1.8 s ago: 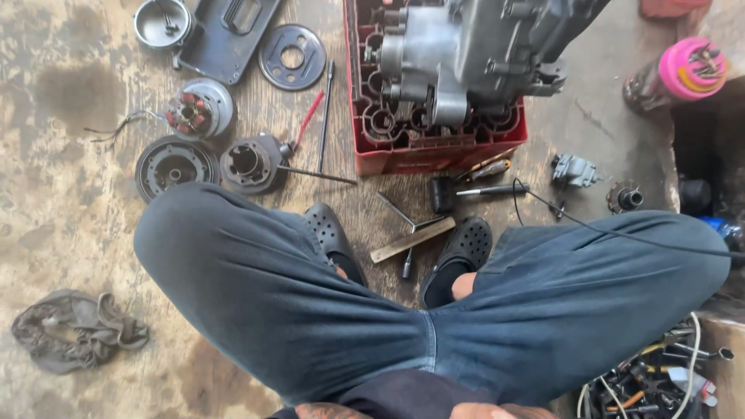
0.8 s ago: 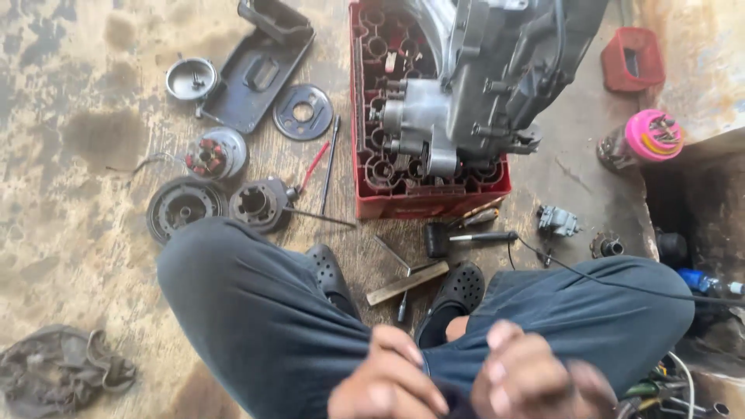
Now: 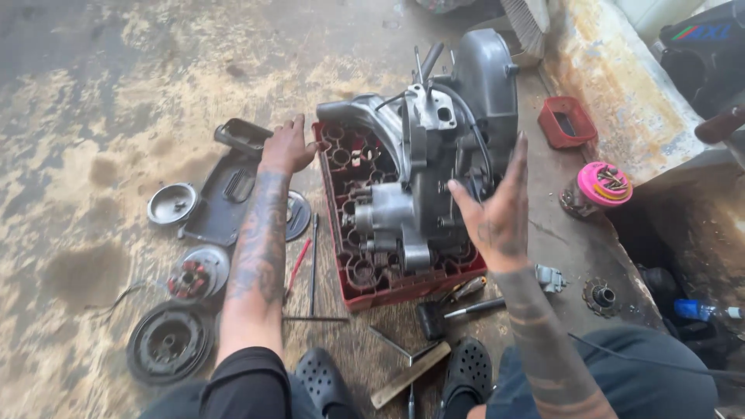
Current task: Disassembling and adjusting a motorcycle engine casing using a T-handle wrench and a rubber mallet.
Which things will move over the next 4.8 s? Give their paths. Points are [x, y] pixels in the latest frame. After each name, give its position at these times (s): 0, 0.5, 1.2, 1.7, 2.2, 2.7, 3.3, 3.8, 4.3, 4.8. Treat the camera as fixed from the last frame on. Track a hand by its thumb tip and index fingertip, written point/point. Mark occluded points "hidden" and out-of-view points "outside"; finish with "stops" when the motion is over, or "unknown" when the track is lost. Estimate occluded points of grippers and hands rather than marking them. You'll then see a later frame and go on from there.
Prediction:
grey metal engine casing: [442, 157] [446, 156] [444, 156] [438, 155] [437, 156] [453, 158] [444, 173] [435, 163] [428, 169] [437, 176]
red plastic crate: [384, 233] [384, 233] [384, 233] [384, 233] [384, 233] [367, 232] [367, 253] [377, 262] stops
left hand: [321, 145]/[302, 117] [333, 106]/[321, 96] [321, 107]/[319, 110] [324, 107]/[321, 104] [321, 112]/[320, 106] [317, 111]/[321, 118] [299, 150]/[297, 156] [280, 187]/[281, 194] [281, 211]/[278, 217] [280, 210]/[278, 217]
right hand: [455, 183]/[525, 135] [462, 186]/[520, 130] [468, 180]/[524, 123] [468, 182]/[524, 136] [468, 198]/[519, 150] [482, 246]/[496, 236] [497, 237]/[506, 224] [504, 200]/[503, 189] [522, 208]/[509, 197] [497, 305]/[491, 293]

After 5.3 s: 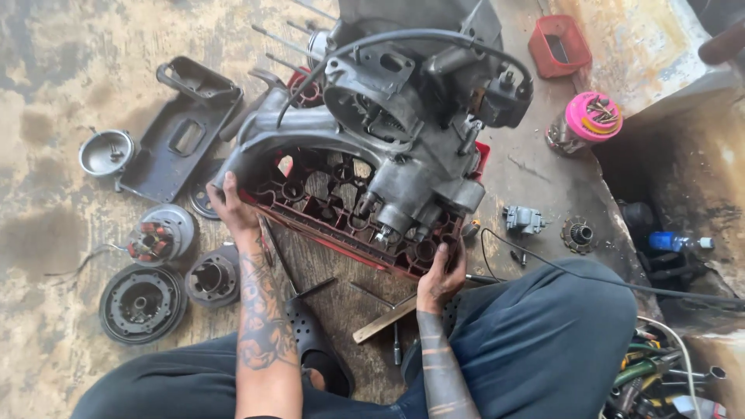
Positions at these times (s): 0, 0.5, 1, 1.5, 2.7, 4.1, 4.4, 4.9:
grey metal engine casing: [390, 111] [395, 79] [398, 67] stops
red plastic crate: [347, 215] [383, 195] [387, 186] [387, 184] [379, 188] stops
claw hammer: [244, 116] [244, 116] [220, 143] [246, 131] [241, 108] [224, 166] [223, 150] [197, 153]
left hand: [227, 177]/[228, 181] [268, 184]/[252, 192] [207, 185]/[222, 191] [250, 169]/[237, 164] [222, 128]/[218, 126] [251, 192]/[236, 189] [238, 186]/[226, 175] [221, 187]/[211, 175]
right hand: [446, 242]/[459, 235] [486, 176]/[486, 177] [491, 160]/[496, 154] [494, 162]/[497, 156] [493, 164]/[495, 159] [490, 162]/[500, 154] outside outside

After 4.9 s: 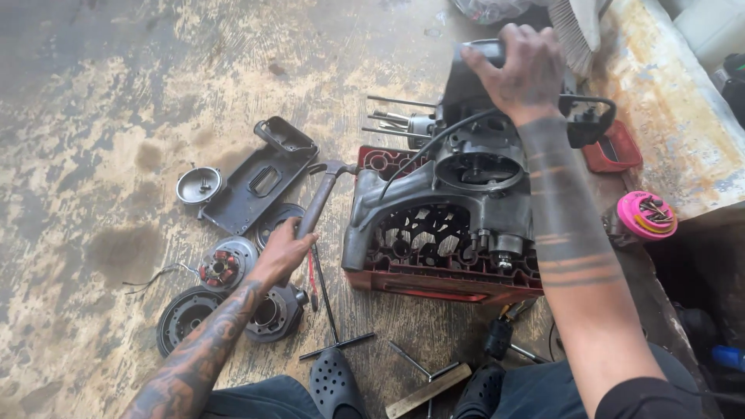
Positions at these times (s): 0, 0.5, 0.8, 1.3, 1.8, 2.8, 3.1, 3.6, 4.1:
grey metal engine casing: [481, 157] [484, 167] [490, 169] [494, 170] [494, 170] [490, 170] [485, 171] [487, 167] [491, 172]
claw hammer: [315, 207] [310, 182] [308, 170] [345, 178] [385, 186] [390, 183] [390, 184] [394, 183] [349, 218]
left hand: [315, 236]/[304, 224] [312, 219]/[299, 209] [314, 204]/[299, 194] [338, 208]/[333, 190] [352, 215]/[359, 185] [339, 222]/[356, 194] [343, 223]/[355, 194] [340, 232]/[353, 198] [364, 253]/[354, 217]
right hand: [462, 48]/[503, 60] [467, 57]/[516, 67] [481, 67]/[525, 71] [488, 77]/[529, 67] [488, 77]/[531, 70] [485, 71]/[526, 64] [484, 69]/[523, 62] [485, 63]/[517, 47] [527, 217]/[546, 209]

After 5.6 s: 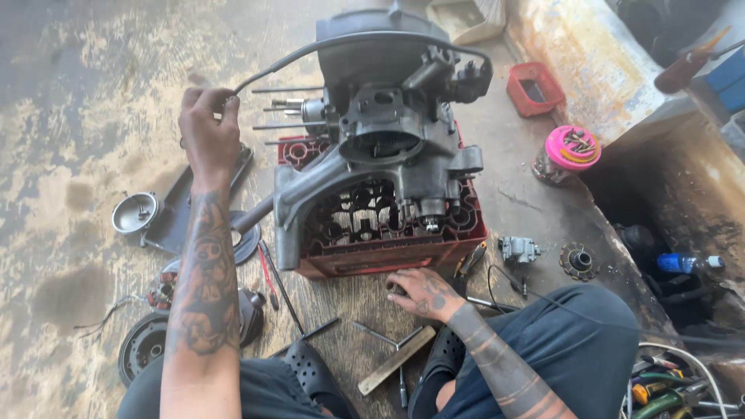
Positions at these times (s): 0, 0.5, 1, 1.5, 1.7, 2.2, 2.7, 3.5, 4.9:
small red-handled brush: [268, 279] [268, 279] [268, 279] [268, 279] [268, 279] [268, 279] [268, 279] [268, 279] [208, 283]
black ignition cable: [355, 37] [350, 37] [375, 83] stops
left hand: [233, 98]/[233, 93] [254, 89]/[257, 75] [275, 90]/[270, 85] [266, 197]/[259, 155] [253, 242]/[242, 213] [282, 263]/[282, 243] [287, 270]/[284, 244] [228, 274]/[226, 240] [172, 298]/[171, 254]
right hand: [389, 299]/[384, 279] [376, 298]/[373, 278] [375, 296]/[372, 274] [378, 297]/[374, 276] [383, 298]/[380, 275] [391, 322]/[394, 304] [412, 348]/[403, 335] [300, 322]/[294, 318] [227, 283]/[222, 275]

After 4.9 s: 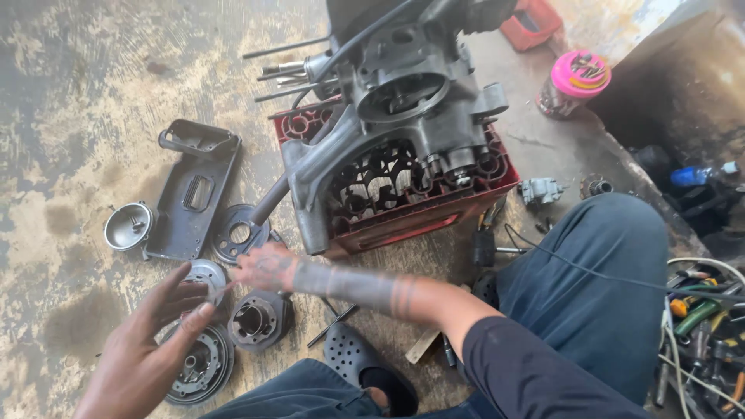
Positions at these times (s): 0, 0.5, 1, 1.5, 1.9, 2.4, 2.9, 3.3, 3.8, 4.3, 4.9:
small red-handled brush: [231, 285] [431, 127] [501, 175] [497, 168] [498, 176] [536, 122] [506, 160] [514, 160] [498, 164] [508, 164] [482, 152]
left hand: [210, 309]/[192, 260] [235, 262]/[210, 233] [326, 218]/[297, 192] [343, 225]/[285, 187] [344, 226]/[287, 188] [346, 227]/[287, 189] [348, 222]/[287, 185] [346, 225]/[286, 187] [350, 231]/[290, 192] stops
right hand: [250, 281]/[243, 273] [450, 150]/[436, 148] [504, 176]/[510, 174] [502, 166]/[507, 162] [499, 173]/[503, 171] [541, 130]/[541, 125] [514, 167]/[511, 171] [522, 164]/[517, 175] [504, 173]/[491, 176] [513, 174]/[500, 180] [488, 168]/[477, 168]

